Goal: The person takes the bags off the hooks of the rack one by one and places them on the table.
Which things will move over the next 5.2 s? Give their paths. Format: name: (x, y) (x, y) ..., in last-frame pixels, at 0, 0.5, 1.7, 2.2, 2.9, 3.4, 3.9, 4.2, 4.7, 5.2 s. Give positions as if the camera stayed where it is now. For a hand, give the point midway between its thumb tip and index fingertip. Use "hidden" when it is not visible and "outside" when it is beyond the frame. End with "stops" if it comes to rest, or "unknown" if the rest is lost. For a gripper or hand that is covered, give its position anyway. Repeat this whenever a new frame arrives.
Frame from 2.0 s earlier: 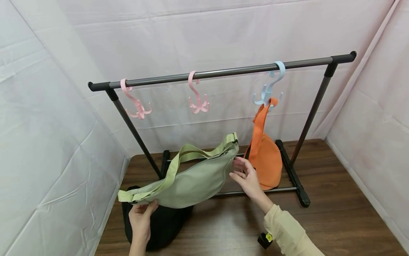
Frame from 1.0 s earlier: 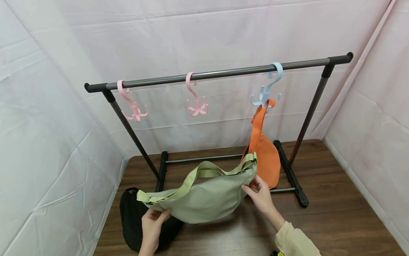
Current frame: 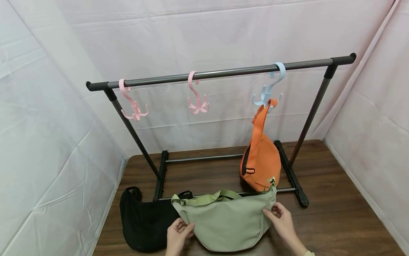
left hand: (190, 216) (195, 211) (193, 214) (181, 208) (191, 173) (210, 148) (236, 133) (244, 121) (253, 105) (266, 90)
right hand: (259, 202) (260, 204) (259, 202) (274, 190) (276, 176) (275, 170) (272, 164) (271, 162) (267, 160) (267, 163)

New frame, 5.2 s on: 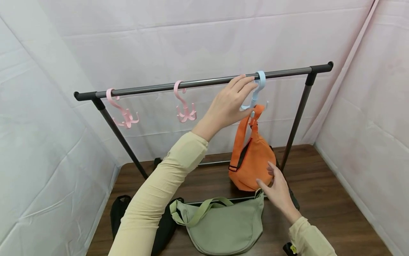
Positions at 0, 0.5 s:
left hand: (249, 97) (261, 83)

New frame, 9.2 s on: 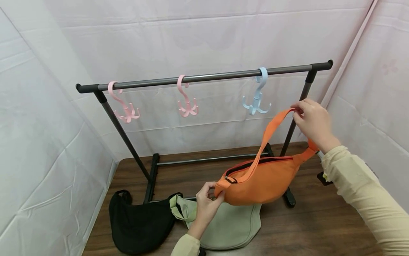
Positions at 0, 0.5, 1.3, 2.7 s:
orange crescent shoulder bag: (261, 181) (259, 182) (253, 173) (267, 188)
left hand: (218, 186) (215, 185) (206, 180) (222, 187)
right hand: (286, 110) (291, 124) (299, 164) (293, 178)

